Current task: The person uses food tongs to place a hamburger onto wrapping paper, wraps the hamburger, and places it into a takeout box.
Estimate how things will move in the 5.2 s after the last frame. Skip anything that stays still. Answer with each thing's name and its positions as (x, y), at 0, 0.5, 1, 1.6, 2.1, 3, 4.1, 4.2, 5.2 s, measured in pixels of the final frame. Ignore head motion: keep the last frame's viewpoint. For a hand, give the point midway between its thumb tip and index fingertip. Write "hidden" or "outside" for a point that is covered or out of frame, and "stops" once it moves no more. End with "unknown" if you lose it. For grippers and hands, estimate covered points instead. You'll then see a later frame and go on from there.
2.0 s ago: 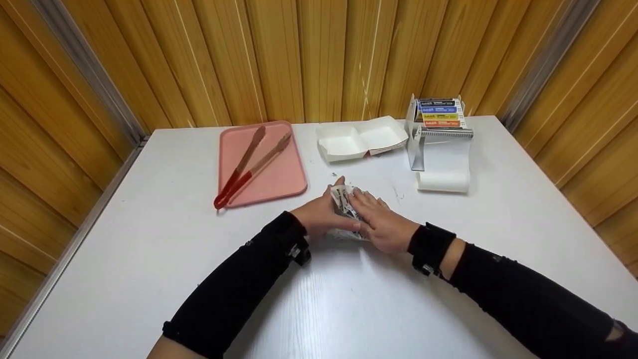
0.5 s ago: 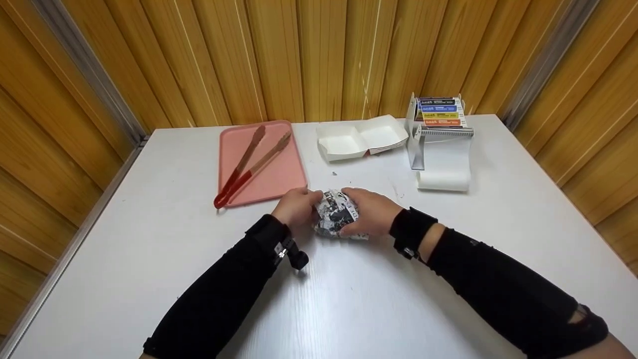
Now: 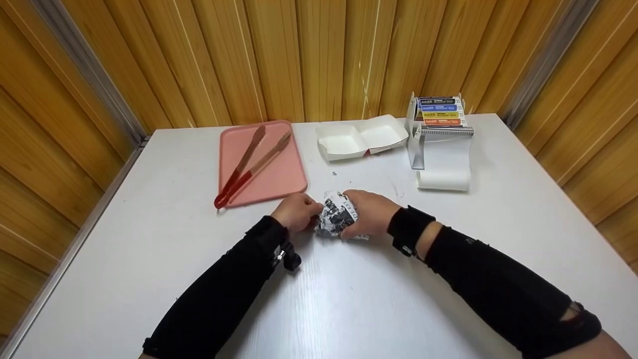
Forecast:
hamburger wrapped in printed paper: (342, 213) (347, 214) (347, 213) (347, 213) (348, 216) (353, 214) (358, 215) (359, 215) (360, 210)
left hand: (327, 215) (345, 205) (353, 206) (352, 209) (348, 211) (353, 213) (358, 214) stops
right hand: (346, 222) (344, 224) (343, 220) (344, 223) (352, 220) (355, 220) (407, 159) (419, 153) (472, 160)

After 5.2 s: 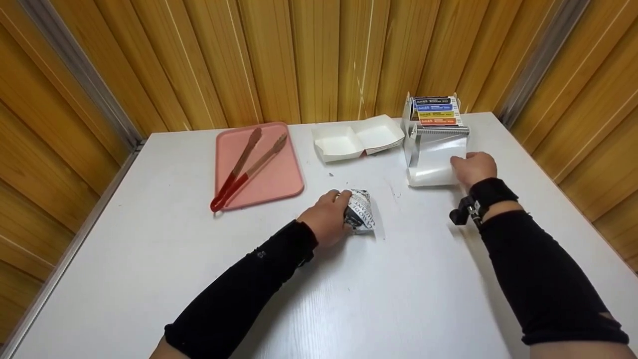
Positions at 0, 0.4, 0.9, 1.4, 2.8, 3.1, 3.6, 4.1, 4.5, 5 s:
right hand: (468, 159) (467, 164) (469, 168) (471, 169) (466, 156) (465, 160) (464, 166) (467, 148) (440, 134) (435, 133)

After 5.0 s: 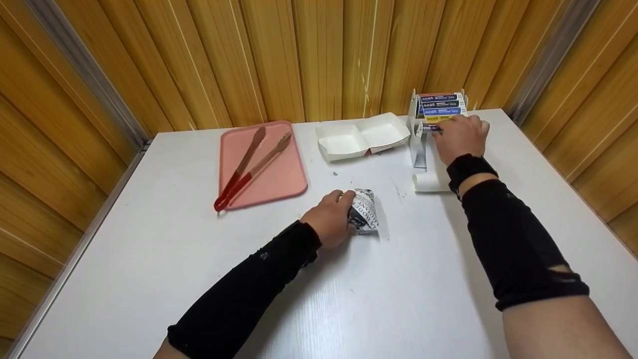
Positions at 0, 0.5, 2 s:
right hand: (442, 131) (445, 128) (457, 116)

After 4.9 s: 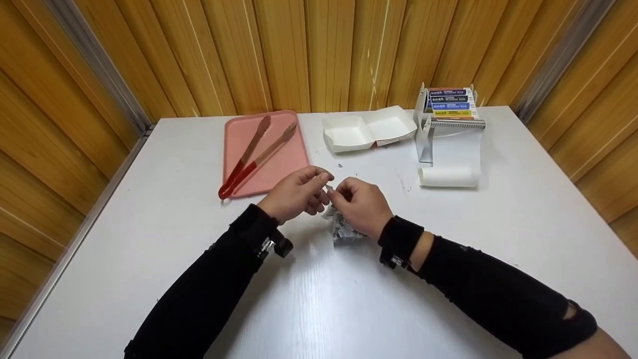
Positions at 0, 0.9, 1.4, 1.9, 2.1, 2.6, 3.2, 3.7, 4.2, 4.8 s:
hamburger wrapped in printed paper: (344, 225) (344, 216) (345, 217) (345, 217) (344, 217) (345, 217) (346, 214) (347, 213) stops
purple sticker label: (328, 188) (329, 202) (327, 205) (332, 206) (332, 205) (333, 203) hidden hidden (347, 196) (348, 195)
left hand: (335, 185) (326, 204) (324, 211) (331, 218) (333, 218) (333, 219) (345, 210) (346, 209) (352, 206) (354, 208)
right hand: (338, 200) (342, 219) (341, 215) (343, 217) (344, 217) (344, 217) (346, 217) (346, 217) (354, 213) (355, 221)

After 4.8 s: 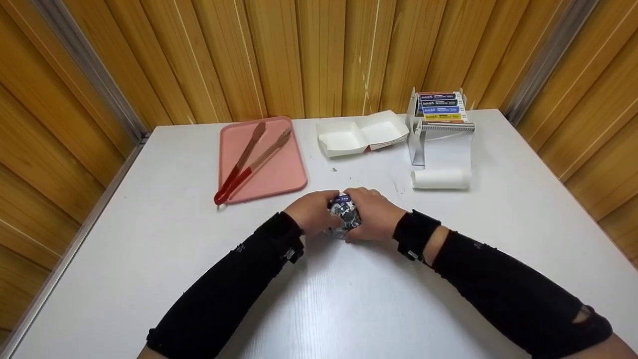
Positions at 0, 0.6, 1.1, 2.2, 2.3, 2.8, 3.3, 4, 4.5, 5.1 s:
hamburger wrapped in printed paper: (345, 213) (355, 212) (378, 208) (420, 201) (420, 201) (422, 201) (420, 202) (420, 201) (421, 201) (402, 185)
white clamshell takeout box: (362, 135) (362, 135) (362, 135) (341, 140) (339, 142) (337, 160) (348, 181) (350, 184) (349, 184) (352, 189)
purple sticker label: (342, 198) (350, 197) (374, 192) (423, 186) (423, 187) (425, 186) (425, 187) (425, 186) (425, 186) (404, 169)
left hand: (348, 211) (337, 178) (336, 154) (343, 170) (345, 173) (369, 189) (387, 213) (341, 202) stops
right hand: (349, 223) (360, 219) (383, 213) (423, 210) (423, 210) (429, 209) (429, 210) (429, 209) (428, 210) (404, 192)

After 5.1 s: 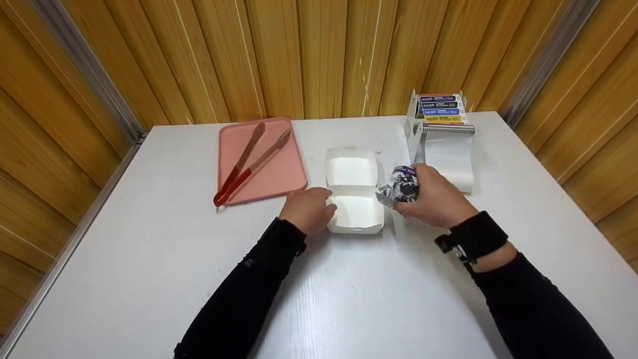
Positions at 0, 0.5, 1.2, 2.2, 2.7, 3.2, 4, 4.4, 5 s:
hamburger wrapped in printed paper: (404, 186) (356, 193) (347, 207) (346, 212) (346, 211) (354, 212) (358, 209) (358, 209) (356, 204)
purple sticker label: (406, 171) (352, 176) (341, 192) (340, 200) (341, 199) (342, 198) (344, 198) (343, 197) (342, 192)
left hand: (338, 202) (335, 203) (336, 207) (333, 206) (353, 217) (350, 215) (354, 210) (353, 209) (351, 203)
right hand: (406, 194) (358, 201) (351, 214) (350, 220) (348, 220) (365, 216) (365, 183) (372, 163) (367, 154)

